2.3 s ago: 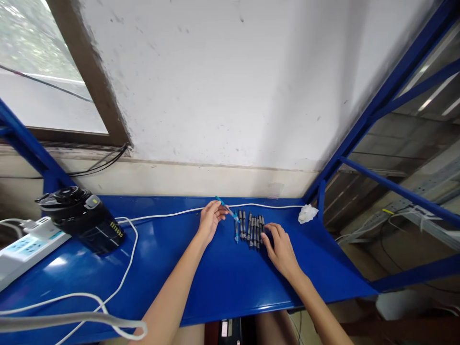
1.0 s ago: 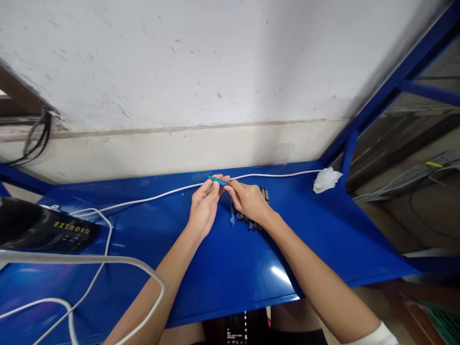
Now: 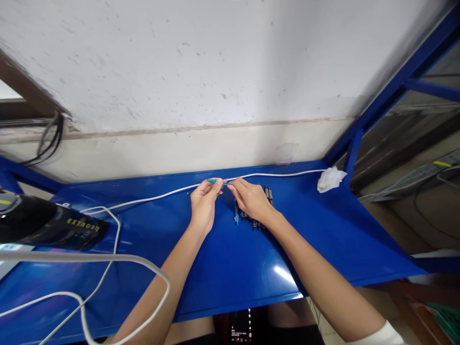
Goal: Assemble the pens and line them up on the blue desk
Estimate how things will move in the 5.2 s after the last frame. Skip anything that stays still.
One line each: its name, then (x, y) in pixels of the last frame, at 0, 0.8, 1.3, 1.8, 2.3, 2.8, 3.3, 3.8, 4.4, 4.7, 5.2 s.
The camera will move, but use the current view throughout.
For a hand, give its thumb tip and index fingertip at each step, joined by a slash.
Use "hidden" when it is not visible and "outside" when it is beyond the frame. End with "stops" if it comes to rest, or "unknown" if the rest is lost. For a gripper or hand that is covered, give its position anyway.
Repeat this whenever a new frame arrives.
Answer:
light blue pen: (224, 183) (225, 186) (226, 185) (221, 186) (211, 180) (221, 182) (225, 184) stops
left hand: (222, 181)/(221, 181) (223, 180)/(219, 188) (223, 181)/(222, 180) (214, 177)/(212, 187) (198, 172)/(204, 178) (212, 176)/(214, 179) (222, 180)/(225, 178) (224, 182)/(225, 181) (225, 183)/(223, 176) stops

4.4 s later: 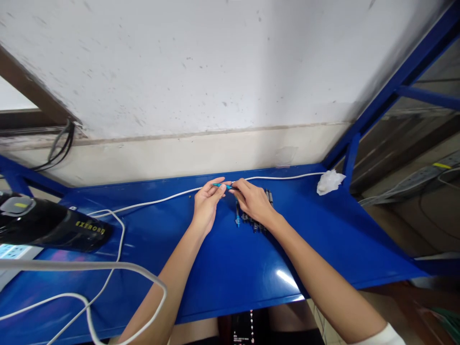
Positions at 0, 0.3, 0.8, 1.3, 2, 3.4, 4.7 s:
light blue pen: (229, 187) (229, 187) (229, 187) (228, 186) (228, 186) (231, 186) (273, 183)
left hand: (226, 186)/(224, 179) (226, 186)/(224, 181) (227, 187)/(224, 181) (226, 186)/(223, 181) (225, 186)/(224, 181) (214, 180)/(218, 179) (207, 179)/(216, 182)
right hand: (232, 192)/(230, 190) (231, 193)/(230, 191) (232, 192)/(230, 190) (233, 191)/(230, 192) (232, 191)/(233, 192) (230, 189)/(234, 187) (292, 167)/(285, 184)

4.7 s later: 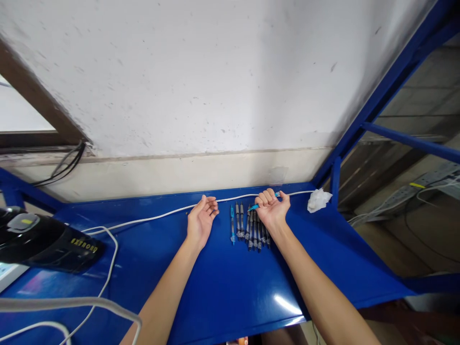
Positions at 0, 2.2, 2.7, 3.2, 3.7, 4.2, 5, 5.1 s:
light blue pen: (266, 200) (277, 232) stops
left hand: (205, 196)/(213, 199) (210, 203)/(215, 204) (211, 203)/(217, 205) (222, 206)/(221, 210) (237, 226)/(234, 225) (231, 226)/(232, 218) (237, 226)/(238, 216) (239, 226)/(239, 217)

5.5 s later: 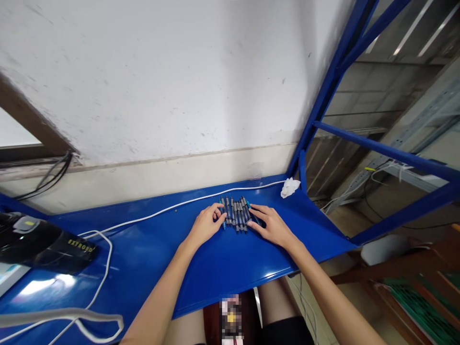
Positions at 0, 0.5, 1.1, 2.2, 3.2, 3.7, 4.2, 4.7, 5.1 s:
light blue pen: (223, 215) (214, 215) (220, 214) (212, 199) (206, 194) (208, 199) stops
left hand: (225, 214)/(225, 209) (212, 202)/(212, 202) (219, 207)/(217, 210) (214, 203)/(210, 199) (203, 195)/(206, 194) (198, 193)/(200, 191) (197, 193)/(198, 193) (199, 193)/(198, 198) (201, 194)/(200, 197)
right hand: (249, 224)/(246, 210) (266, 209)/(262, 208) (264, 209)/(262, 211) (263, 211)/(261, 215) (210, 199)/(208, 198) (208, 202)/(210, 205) stops

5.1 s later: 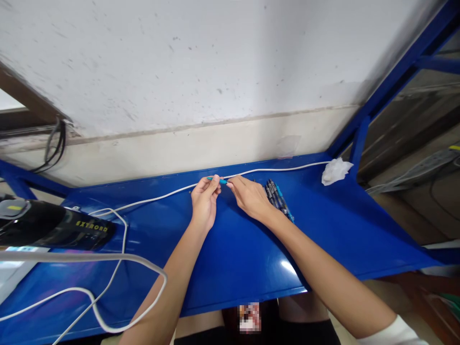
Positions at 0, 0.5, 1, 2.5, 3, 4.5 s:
light blue pen: (224, 182) (225, 182) (226, 182) (215, 178) (226, 180) (228, 180)
left hand: (219, 177)/(217, 180) (220, 178)/(218, 181) (223, 179)/(221, 171) (204, 172)/(205, 173) (223, 178)/(224, 176) (223, 179)/(224, 173)
right hand: (228, 186)/(229, 186) (229, 186)/(228, 185) (230, 187)/(229, 186) (231, 183)/(231, 177) (230, 186)/(229, 184) (230, 186)/(231, 185)

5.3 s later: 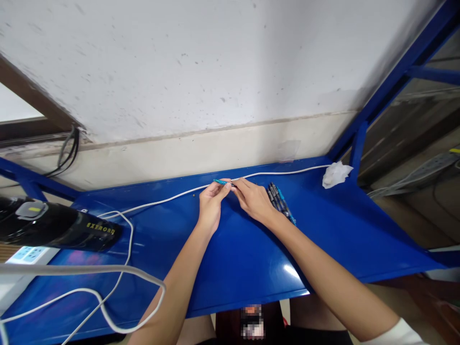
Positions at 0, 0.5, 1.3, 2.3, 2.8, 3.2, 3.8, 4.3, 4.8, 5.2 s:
light blue pen: (229, 185) (229, 182) (229, 182) (268, 184) (263, 182) (257, 180) (209, 212) (209, 213) (215, 210) (219, 198)
bunch of black pens: (275, 198) (275, 198) (275, 198) (275, 198) (275, 198) (275, 198) (275, 198) (275, 198) (265, 203) (268, 200)
left hand: (230, 185)/(229, 180) (227, 183)/(225, 177) (223, 181)/(223, 178) (206, 176)/(217, 182) (212, 177)/(221, 182) (245, 192)/(242, 187) (216, 186)/(210, 194) (211, 192)/(209, 192) (226, 189)/(228, 188) (230, 189)/(232, 189)
right hand: (233, 190)/(231, 189) (232, 190)/(232, 184) (231, 185)/(233, 183) (282, 166)/(279, 179) (277, 161)/(275, 179) (272, 162)/(267, 180) (242, 189)/(249, 190) (242, 190)/(249, 189) (239, 193)/(243, 192) (233, 199)/(236, 193)

